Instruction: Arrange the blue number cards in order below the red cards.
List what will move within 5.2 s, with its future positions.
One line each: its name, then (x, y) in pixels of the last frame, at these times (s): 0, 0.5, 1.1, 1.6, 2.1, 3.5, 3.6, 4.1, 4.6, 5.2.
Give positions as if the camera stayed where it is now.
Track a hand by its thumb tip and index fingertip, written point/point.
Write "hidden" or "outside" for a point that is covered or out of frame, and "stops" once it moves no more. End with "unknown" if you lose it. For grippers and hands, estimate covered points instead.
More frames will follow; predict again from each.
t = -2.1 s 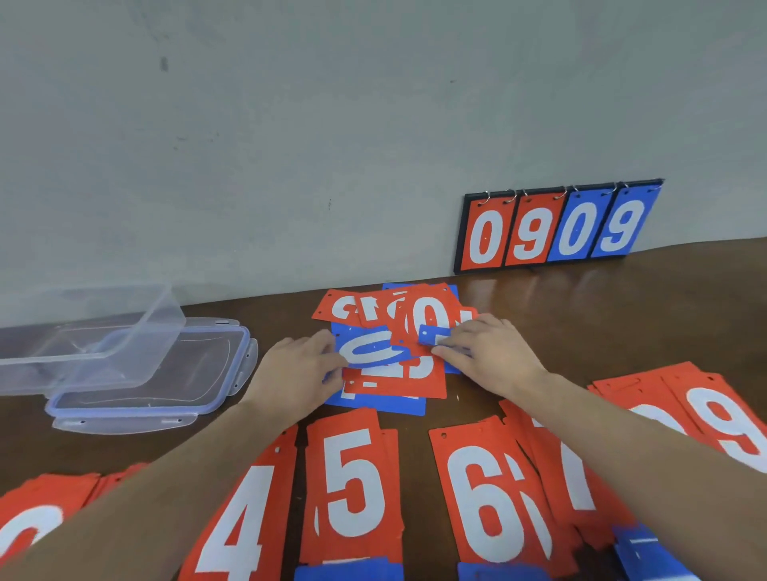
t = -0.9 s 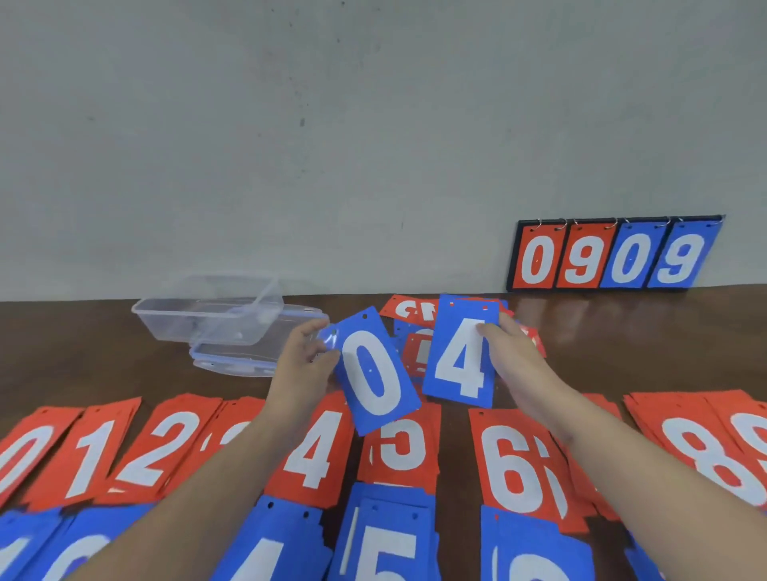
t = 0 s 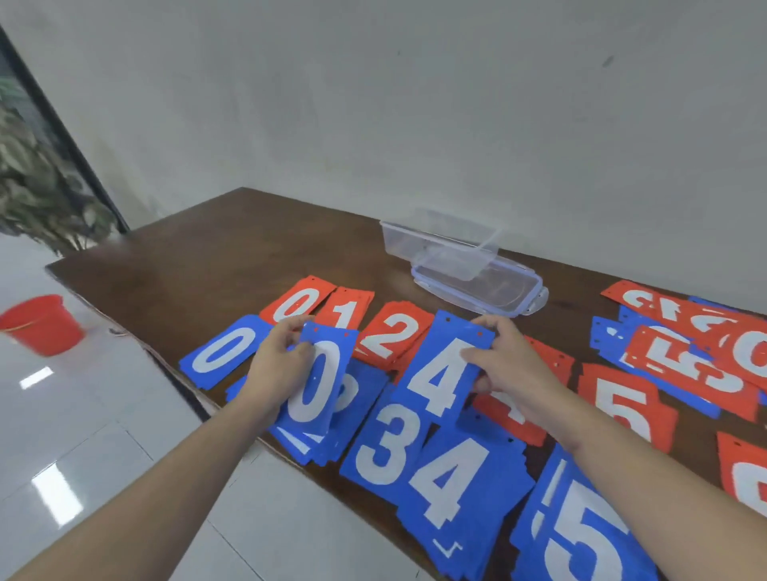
blue 0 card: (315, 380) (226, 349) (228, 352) (228, 352) (228, 352) hidden hidden hidden hidden hidden
blue 4 card: (441, 369) (377, 362) (416, 371) (446, 428) (459, 458) stops
red 5 card: (686, 365) (686, 365) (686, 365) (686, 365) (686, 365) (691, 367) (690, 364) (690, 356) (696, 314) (630, 354)
left hand: (306, 340)/(313, 316) (228, 320)/(230, 295) (298, 326)/(307, 307) (347, 374)/(359, 359) (438, 372)/(452, 359) (677, 366)/(666, 324) (676, 364)/(666, 325) (671, 352)/(664, 313) (672, 320)/(650, 265) (614, 324)/(625, 310)
right hand: (464, 352)/(467, 331) (384, 329)/(377, 319) (427, 343)/(417, 322) (452, 377)/(445, 373) (538, 407)/(538, 388) (751, 379)/(765, 347) (760, 386)/(766, 353) outside outside outside

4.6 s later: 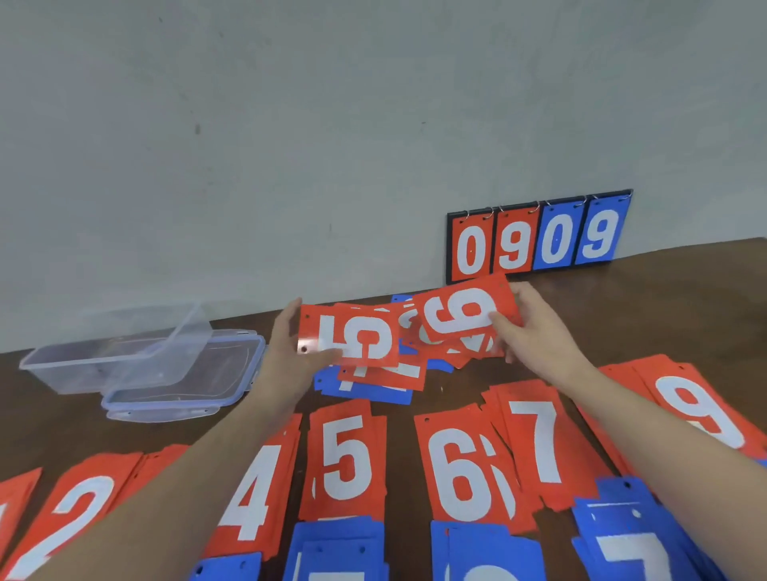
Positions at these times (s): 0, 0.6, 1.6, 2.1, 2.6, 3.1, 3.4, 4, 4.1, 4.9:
red 5 card: (351, 335) (295, 417) (342, 457) stops
red 9 card: (464, 309) (461, 379) (522, 429) (618, 451) outside (708, 405) (692, 412) (701, 400) stops
left hand: (340, 347)/(309, 304) (278, 391)/(285, 369) (344, 427)/(328, 373) (413, 415)/(419, 386) (545, 417)/(556, 395) (540, 395)/(548, 375) (523, 397)/(527, 374) (421, 403)/(430, 381) (394, 400)/(405, 377) (384, 366)/(359, 332)
right hand: (489, 309)/(493, 293) (467, 340)/(463, 338) (526, 407)/(532, 380) (627, 425)/(619, 372) outside (720, 374)/(713, 357) (699, 383)/(695, 365) (575, 380)/(564, 369) (538, 374)/(529, 364) (419, 336)/(425, 306)

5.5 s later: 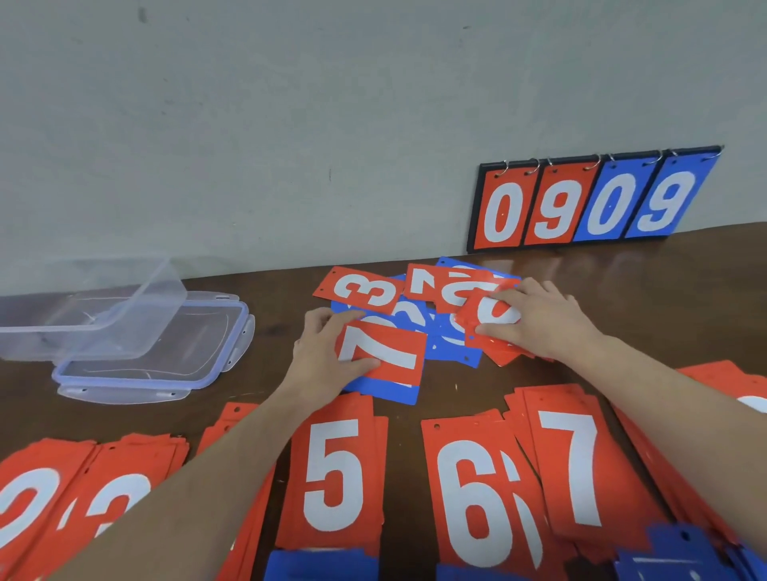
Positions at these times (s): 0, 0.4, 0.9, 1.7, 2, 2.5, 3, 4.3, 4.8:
red 7 card: (379, 351) (337, 321) (296, 340) (340, 487) (285, 530) (308, 529) (566, 484) hidden hidden
red 0 card: (491, 314) (507, 307) (504, 309) (486, 450) (495, 467) (622, 488) outside outside outside
left hand: (377, 357)/(359, 309) (319, 326)/(299, 290) (253, 319)/(263, 315) (298, 447)/(301, 410) (251, 477)/(266, 435) (298, 473)/(290, 429) (550, 417)/(536, 398) outside outside
right hand: (477, 329)/(495, 289) (487, 313)/(507, 279) (511, 272)/(502, 278) (490, 425)/(499, 378) (512, 429)/(520, 401) (621, 438)/(617, 416) outside outside outside

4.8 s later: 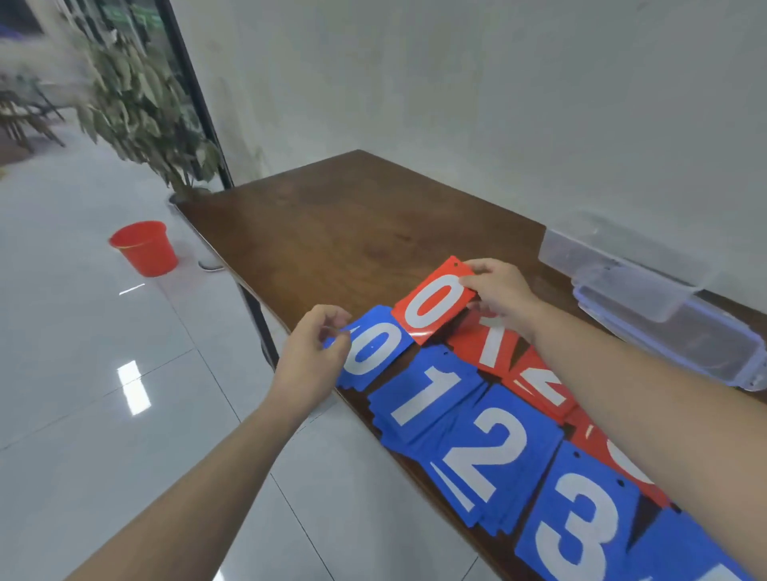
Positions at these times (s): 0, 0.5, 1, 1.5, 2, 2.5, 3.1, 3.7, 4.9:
blue 2 card: outside outside outside outside outside outside outside outside (498, 408)
red 2 card: outside outside outside outside outside outside outside outside (577, 376)
left hand: (341, 332)/(351, 320) (458, 310)/(469, 301) outside outside outside outside outside outside (475, 369)/(493, 330)
right hand: (461, 280)/(459, 270) (530, 305)/(525, 289) outside outside outside outside outside outside (624, 363)/(637, 349)

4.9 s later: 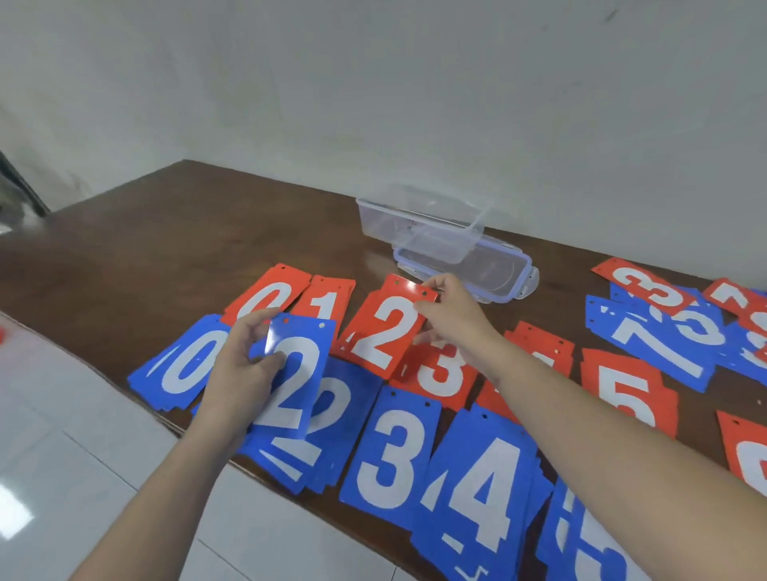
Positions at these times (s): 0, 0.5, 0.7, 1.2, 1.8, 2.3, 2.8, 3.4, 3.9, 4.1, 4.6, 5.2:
blue 2 card: (289, 377) (303, 409) (308, 420) stops
blue 7 card: (653, 343) (653, 343) (653, 343) (653, 343) (653, 343) (635, 332) (621, 321) (616, 318) (604, 307) (594, 292) (548, 290) (370, 329)
red 3 card: (645, 285) (645, 285) (645, 285) (645, 285) (645, 285) (645, 285) (662, 293) (725, 306) outside outside (712, 333) (537, 344)
left hand: (282, 349)/(283, 307) (307, 375)/(308, 328) (319, 388)/(318, 332) (488, 341)/(496, 306) (651, 337)/(649, 310) (638, 329)/(630, 296) (622, 314)/(613, 282) (619, 308)/(615, 280) (577, 296)/(609, 268) (574, 284)/(584, 247) (535, 251)/(534, 247) (368, 304)/(358, 295)
right hand: (415, 304)/(421, 289) (398, 298)/(403, 281) (426, 293)/(425, 281) (607, 324)/(605, 309) outside (717, 316)/(703, 298) (666, 306)/(676, 306) (748, 307)/(749, 308) outside outside (732, 329)/(735, 317) (551, 350)/(570, 303)

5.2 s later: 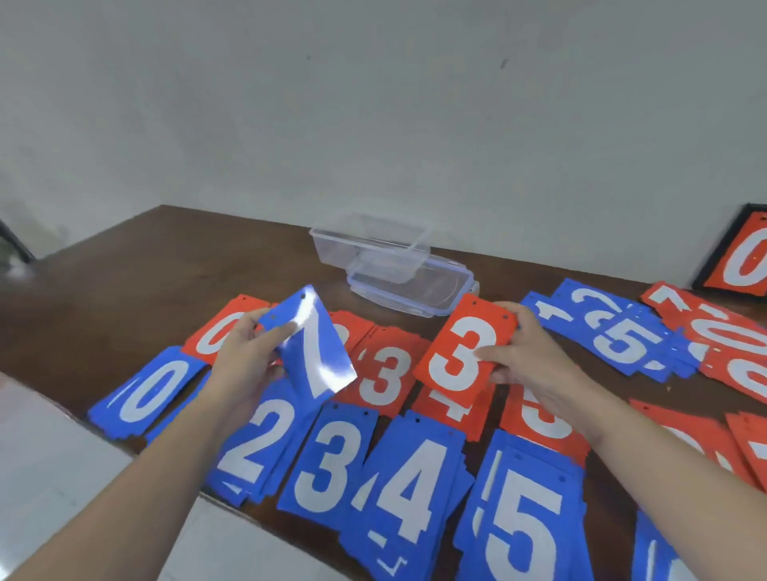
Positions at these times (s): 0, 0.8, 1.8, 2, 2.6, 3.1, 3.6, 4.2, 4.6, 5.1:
blue 7 card: (309, 347) (309, 398) outside outside outside stops
red 3 card: (464, 350) (384, 359) stops
blue 1 card: (548, 311) (548, 311) (548, 311) (548, 311) (548, 311) (548, 311) (556, 316) (556, 317) (532, 306) (508, 301)
red 0 card: (729, 335) (729, 335) (729, 335) (729, 335) (729, 335) (729, 335) (729, 335) (728, 335) (714, 335) (705, 329)
left hand: (299, 323)/(292, 316) (289, 362)/(284, 339) outside outside (737, 450)/(745, 432) (551, 348)/(557, 331) (579, 327)/(551, 290) (568, 325)/(551, 293) (542, 315)/(529, 290) (497, 295)/(498, 275)
right hand: (471, 354)/(487, 310) (409, 339)/(418, 306) outside outside outside (686, 357)/(676, 346) (718, 372)/(740, 342) (733, 336)/(743, 325) (729, 342)/(742, 324) (739, 334)/(724, 327)

